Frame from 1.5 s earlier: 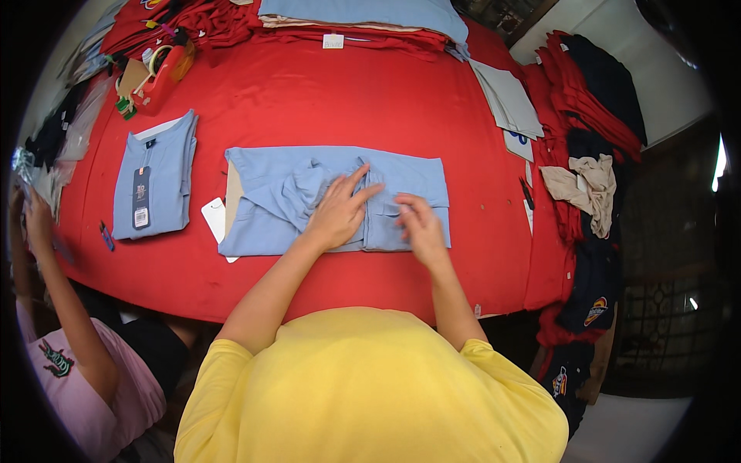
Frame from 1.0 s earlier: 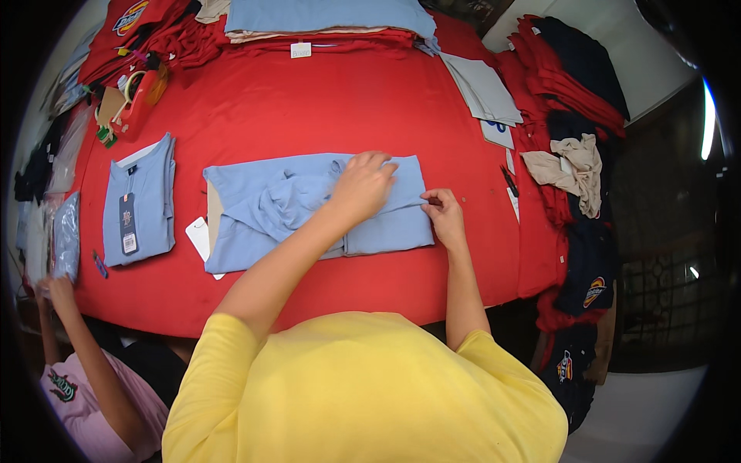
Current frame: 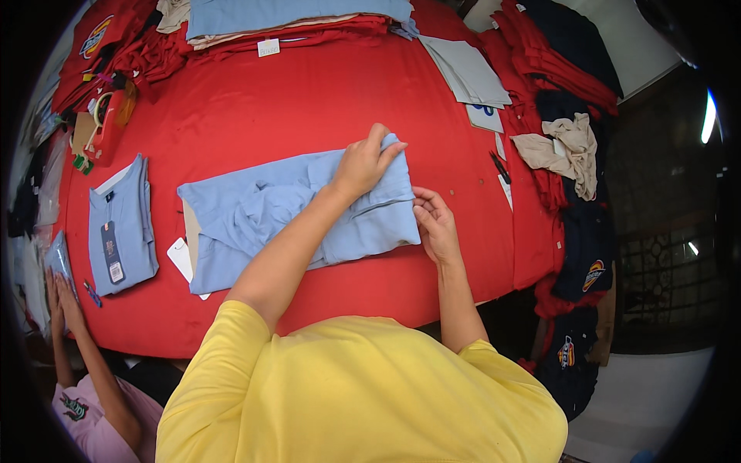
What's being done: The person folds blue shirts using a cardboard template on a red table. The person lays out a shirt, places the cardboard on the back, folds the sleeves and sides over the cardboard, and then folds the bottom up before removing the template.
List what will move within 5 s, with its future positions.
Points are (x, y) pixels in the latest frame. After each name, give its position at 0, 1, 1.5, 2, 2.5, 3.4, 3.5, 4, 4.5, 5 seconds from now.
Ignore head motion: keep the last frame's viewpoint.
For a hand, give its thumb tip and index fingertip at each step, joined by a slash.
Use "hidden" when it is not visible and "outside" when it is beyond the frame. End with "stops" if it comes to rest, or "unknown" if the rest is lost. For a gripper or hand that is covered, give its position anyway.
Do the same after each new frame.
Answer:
light blue shirt with hang tag: (299, 215) (297, 220) (229, 214) (240, 225) (278, 213) (289, 194) (289, 193) (287, 196) stops
left hand: (404, 147)/(384, 140) (360, 212)/(358, 190) (182, 199)/(206, 190) (195, 228)/(185, 229) (248, 253)/(243, 256) (262, 254)/(253, 245) (262, 254)/(253, 247) (258, 253)/(252, 263) (257, 254)/(245, 247) (288, 253)/(286, 250)
right hand: (413, 205)/(410, 193) (404, 210)/(410, 181) (229, 249)/(205, 224) (288, 215)/(288, 180) (255, 182)/(257, 144) (359, 221)/(359, 212) (355, 225)/(355, 215) (343, 222)/(358, 232) (340, 228)/(358, 225) (322, 246)/(326, 240)

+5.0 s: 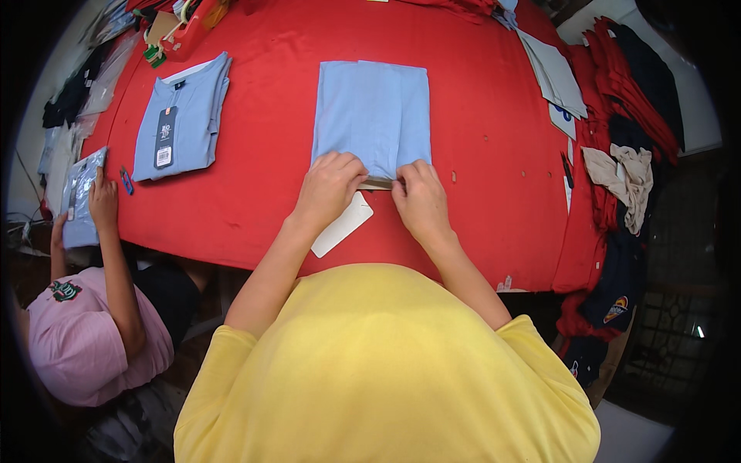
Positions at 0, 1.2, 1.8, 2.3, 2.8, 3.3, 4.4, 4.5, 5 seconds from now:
light blue shirt with hang tag: (373, 120) (372, 124) (370, 124) (358, 92) (349, 164) (344, 167) (345, 165) (340, 158) (275, 104)
left hand: (361, 178)/(361, 173) (329, 178)/(308, 178) (320, 178)/(305, 159) (269, 105)/(288, 92) (309, 99)/(310, 96) (316, 92)/(316, 93) (319, 95)/(316, 91) (310, 88)/(306, 83) (243, 51)/(244, 46)
right hand: (396, 182)/(403, 177) (420, 190)/(414, 175) (413, 196)/(405, 180) (467, 110)/(449, 87) (395, 103)/(386, 100) (393, 105)/(388, 108) (408, 111)/(398, 106) (399, 100)/(391, 97) (320, 50)/(315, 49)

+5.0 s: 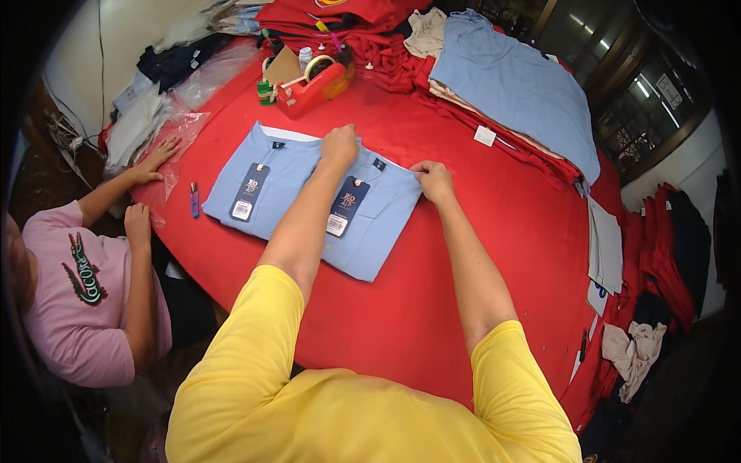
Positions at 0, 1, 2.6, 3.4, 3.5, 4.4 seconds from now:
light blue shirt with hang tag: (519, 93) (525, 82) (423, 397) outside hidden (483, 312)
left hand: (350, 139)/(352, 134) (429, 335)/(435, 322) (247, 368)/(265, 346) unknown
right hand: (417, 175)/(414, 170) (534, 126)/(536, 125) (495, 407)/(492, 395) unknown

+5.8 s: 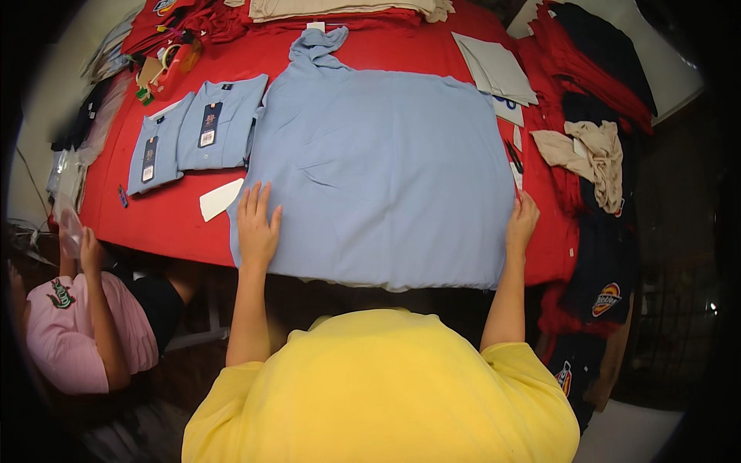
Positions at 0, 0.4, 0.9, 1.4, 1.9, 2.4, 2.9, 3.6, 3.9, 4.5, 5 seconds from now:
light blue shirt with hang tag: (376, 179) (384, 173) (383, 160) (376, 156) (376, 156) (376, 156) (376, 156) (376, 156) (376, 156) (363, 160) (362, 159)
tan cardboard template sheet: (498, 68) (498, 68) (498, 68) (493, 66) (484, 53) (319, 169) (303, 173) (305, 174) (306, 174) (297, 174) (298, 174)
left hand: (273, 210)/(264, 190) (275, 170)/(271, 154) (293, 111)/(279, 94) (311, 87)/(303, 73) (295, 126)/(293, 115) (246, 194)/(238, 184) (210, 164)/(195, 176) (205, 154)/(189, 165) (197, 154)/(181, 165) (231, 220)/(225, 218) (229, 221)/(223, 217)
right hand: (513, 206)/(517, 196) (510, 149)/(508, 142) (500, 95)/(507, 96) (487, 81)/(494, 76) (507, 63)/(503, 58) (353, 121)/(346, 114) (325, 127)/(317, 122) (325, 129)/(319, 123) (326, 128)/(319, 123) (316, 129)/(312, 123) (316, 129)/(314, 124)

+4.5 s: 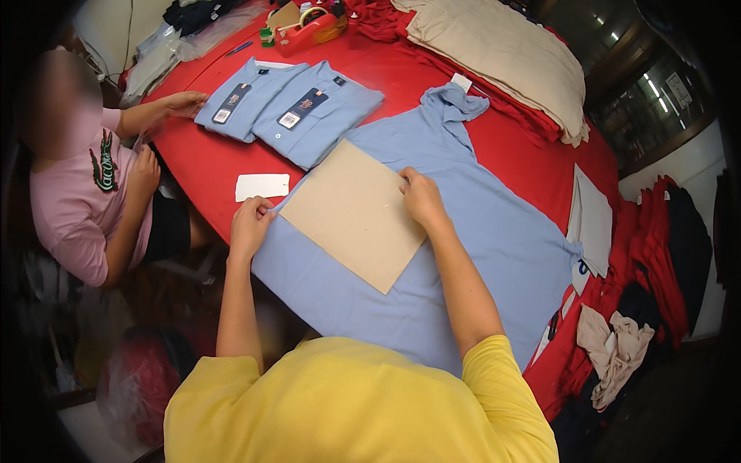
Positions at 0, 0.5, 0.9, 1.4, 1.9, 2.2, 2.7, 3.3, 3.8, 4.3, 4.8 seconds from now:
left hand: (273, 214)/(268, 208) (270, 213)/(267, 205) (269, 218)/(268, 205) (328, 209)/(326, 192) (370, 215)/(356, 183) stops
right hand: (403, 186)/(403, 178) (404, 186)/(405, 179) (405, 186)/(406, 179) (404, 187)/(403, 178) (405, 187)/(406, 175) (468, 215)/(471, 202) (506, 238)/(519, 226) (406, 286)/(418, 259) (404, 283)/(418, 253) (401, 287)/(418, 257) (495, 338)/(522, 328)

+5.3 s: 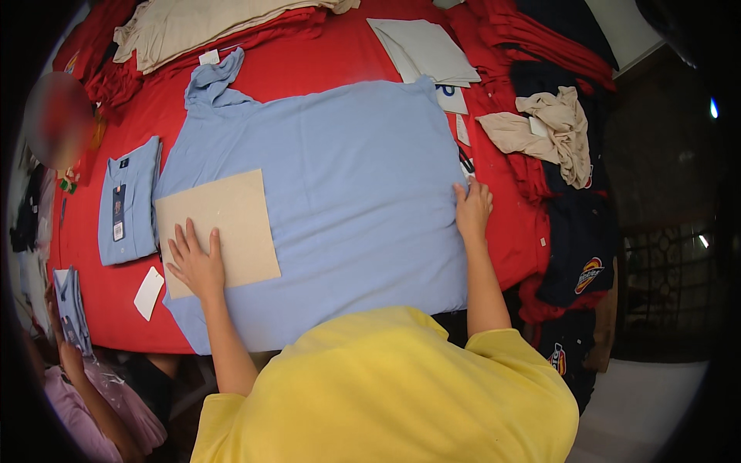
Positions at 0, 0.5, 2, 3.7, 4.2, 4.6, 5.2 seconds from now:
light blue shirt with hang tag: (318, 208) (319, 211) (317, 176) (320, 240) stops
black thread snips: (465, 162) (465, 162) (465, 162) (465, 162) (465, 162) (469, 142) (464, 154)
right hand: (456, 188)/(468, 180) (458, 176)/(464, 169) (216, 112)/(217, 96) (477, 198)/(476, 187) (475, 178)/(477, 177) (468, 140)/(474, 139) (461, 160)/(469, 156)

